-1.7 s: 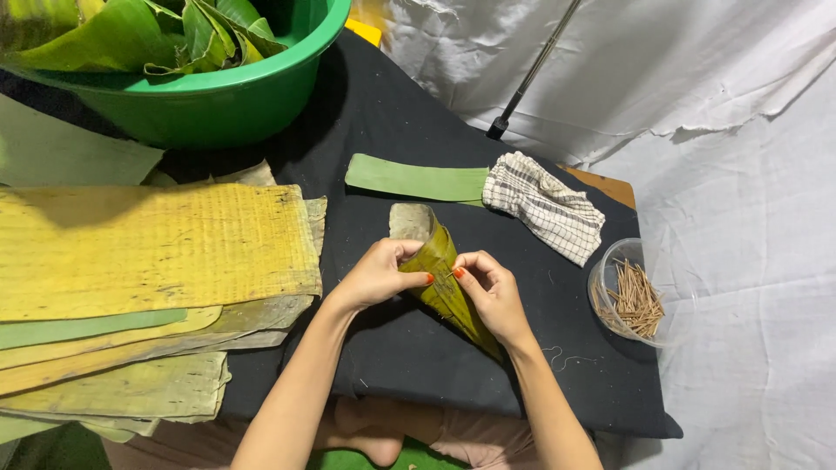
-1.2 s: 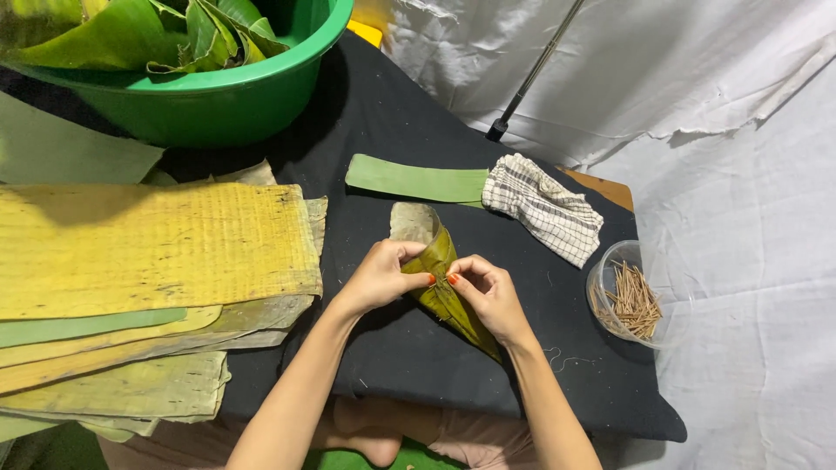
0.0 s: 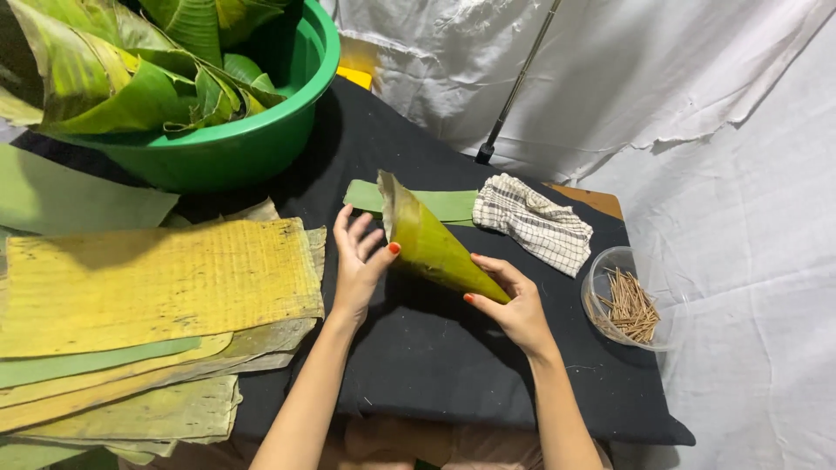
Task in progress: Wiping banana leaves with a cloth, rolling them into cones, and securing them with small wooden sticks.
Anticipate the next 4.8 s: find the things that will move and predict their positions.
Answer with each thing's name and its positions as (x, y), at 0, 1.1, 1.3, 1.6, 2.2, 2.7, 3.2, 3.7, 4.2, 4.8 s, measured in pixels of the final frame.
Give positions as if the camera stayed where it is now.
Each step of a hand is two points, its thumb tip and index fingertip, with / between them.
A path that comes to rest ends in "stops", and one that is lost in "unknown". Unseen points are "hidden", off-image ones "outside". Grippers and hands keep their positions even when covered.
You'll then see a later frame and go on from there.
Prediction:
left hand: (399, 244)/(348, 207) (399, 254)/(388, 242) (397, 258)/(390, 242) (391, 244)/(377, 225) (384, 232)/(366, 217) (404, 257)/(362, 203) (406, 257)/(371, 213) (406, 261)/(383, 225) (412, 267)/(373, 210) (399, 243)/(374, 223)
right hand: (464, 298)/(472, 254) (492, 279)/(500, 252) (497, 275)/(496, 257) (496, 275)/(501, 255) (487, 287)/(486, 290) (491, 283)/(493, 258) (488, 287)/(493, 266) (482, 297)/(482, 284) (478, 299)/(483, 261) (479, 287)/(464, 280)

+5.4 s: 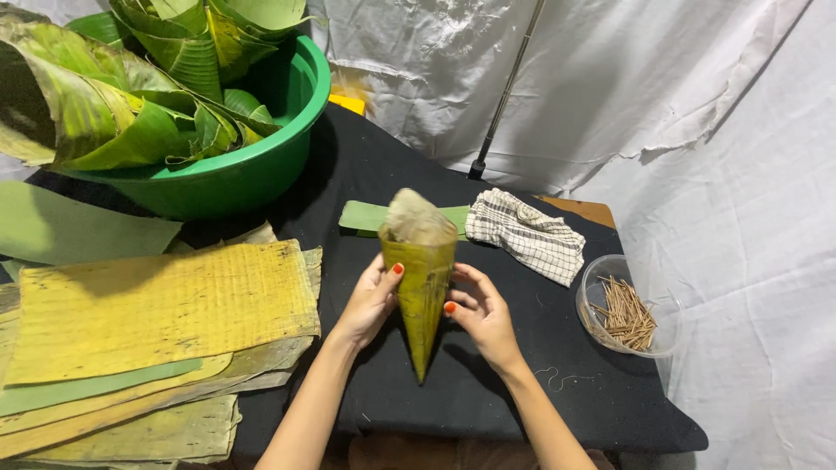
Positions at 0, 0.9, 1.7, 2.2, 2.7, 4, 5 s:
yellow-green banana leaf cone: (419, 274) (468, 256) (170, 58) outside outside (118, 75) outside
nested green banana leaf cones: (111, 115) (111, 115) (111, 115) hidden hidden (168, 141) (207, 39)
left hand: (403, 264)/(405, 242) (437, 313)/(439, 272) (198, 199)/(153, 133) outside (25, 163)/outside (199, 154)/(111, 135) (211, 80)/(195, 44)
right hand: (444, 303)/(455, 263) (457, 293)/(484, 256) (207, 164)/(233, 59) outside (39, 167)/outside (225, 169)/(198, 110) (195, 28)/(239, 34)

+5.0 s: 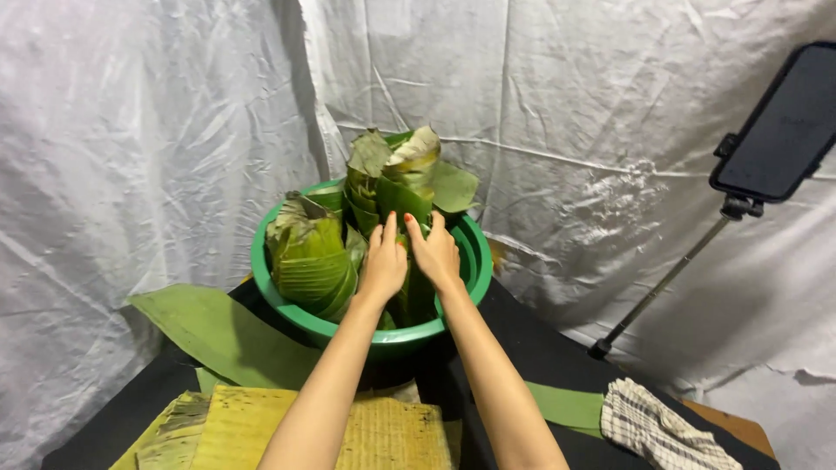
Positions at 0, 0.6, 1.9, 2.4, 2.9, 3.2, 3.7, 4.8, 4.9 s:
yellow-green banana leaf cone: (414, 159) (463, 207) stops
yellow banana leaf sheet: (327, 431) (327, 431) (333, 460) outside outside outside outside outside outside
nested green banana leaf cones: (406, 215) (445, 244) stops
left hand: (398, 246)/(393, 215) (396, 244)/(394, 208) outside (313, 468)/(313, 463) outside outside outside outside outside
right hand: (409, 216)/(431, 215) (436, 224)/(453, 202) outside outside outside outside outside outside outside

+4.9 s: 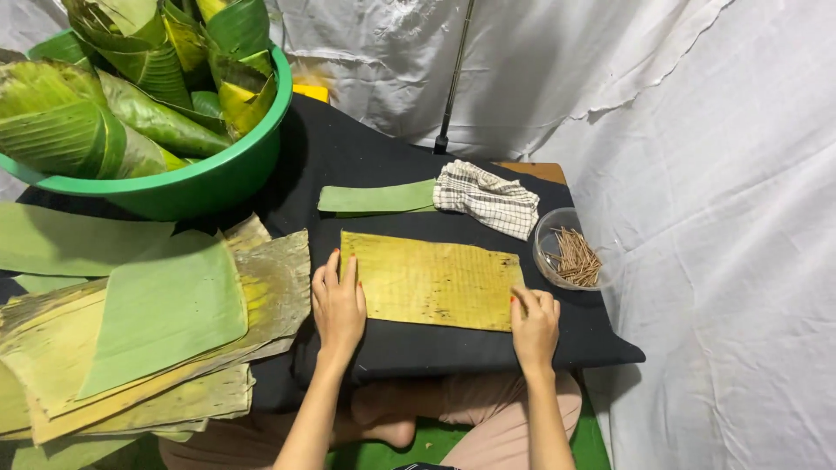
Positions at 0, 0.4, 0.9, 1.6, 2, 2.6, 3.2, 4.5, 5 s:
checkered cloth: (486, 198) (486, 198) (498, 151) (435, 271) (459, 274) (476, 276) (462, 280) (458, 210) (501, 186)
right hand: (515, 301)/(513, 290) (483, 229)/(479, 225) (527, 181)/(526, 155) (399, 274)/(402, 253) (419, 270)/(428, 247) (437, 269)/(448, 246) (420, 273)/(435, 246) (467, 214)/(461, 195) (477, 207)/(475, 179)

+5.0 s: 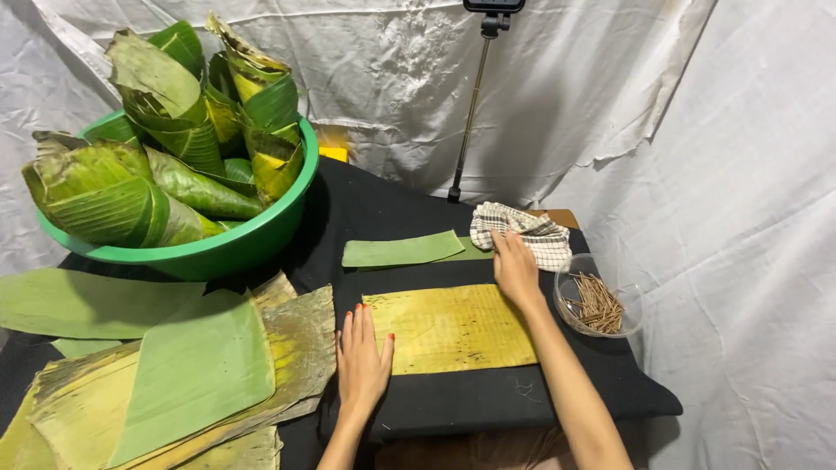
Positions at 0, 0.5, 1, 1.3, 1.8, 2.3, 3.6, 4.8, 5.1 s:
yellow banana leaf sheet: (451, 329) (458, 330) (437, 304) (458, 338) (452, 337) (455, 337) (457, 330) (462, 332) (452, 332)
checkered cloth: (520, 235) (522, 238) (522, 238) (522, 238) (516, 237) (512, 223) (492, 320) (444, 339) (509, 316)
left hand: (389, 338)/(363, 309) (392, 342)/(358, 306) (359, 338)/(370, 327) (371, 365)/(376, 343) (382, 352)/(368, 323) (380, 351)/(367, 322) (377, 348)/(370, 319) (372, 352)/(367, 321) (385, 351)/(365, 321)
right hand: (496, 255)/(494, 227) (493, 306)/(492, 290) (517, 314)/(510, 313) (507, 377)/(490, 354) (481, 252)/(500, 215) (530, 224)/(537, 197) (447, 305)/(461, 279) (394, 339)/(401, 305) (481, 294)/(480, 273)

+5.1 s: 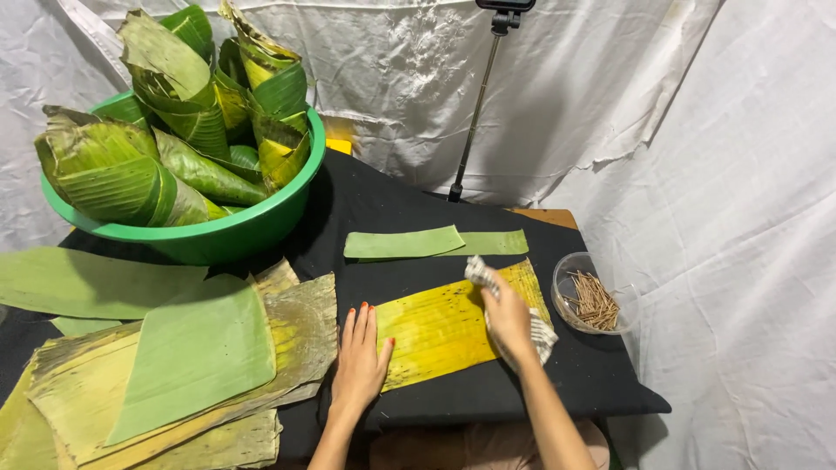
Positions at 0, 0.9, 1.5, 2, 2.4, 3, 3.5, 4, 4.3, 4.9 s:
yellow banana leaf sheet: (455, 325) (463, 325) (461, 329) (456, 327) (466, 322) (422, 328) (432, 317) (454, 328) (441, 332) (457, 324)
checkered cloth: (512, 311) (510, 227) stops
left hand: (388, 341)/(369, 311) (401, 340)/(375, 305) (395, 330)/(390, 302) (380, 331)/(372, 313) (372, 277)/(347, 254) (388, 340)/(373, 316) (383, 310)/(398, 288) (389, 351)/(402, 333) (379, 402)/(399, 378) (401, 334)/(395, 349)
right hand: (484, 288)/(484, 267) (495, 272)/(497, 247) (521, 329)/(552, 305) (527, 325)/(533, 313) (532, 339)/(527, 334) (447, 301)/(457, 284) (471, 320)/(476, 324) (493, 325)/(498, 344) (506, 293)/(527, 273) (509, 327)/(507, 309)

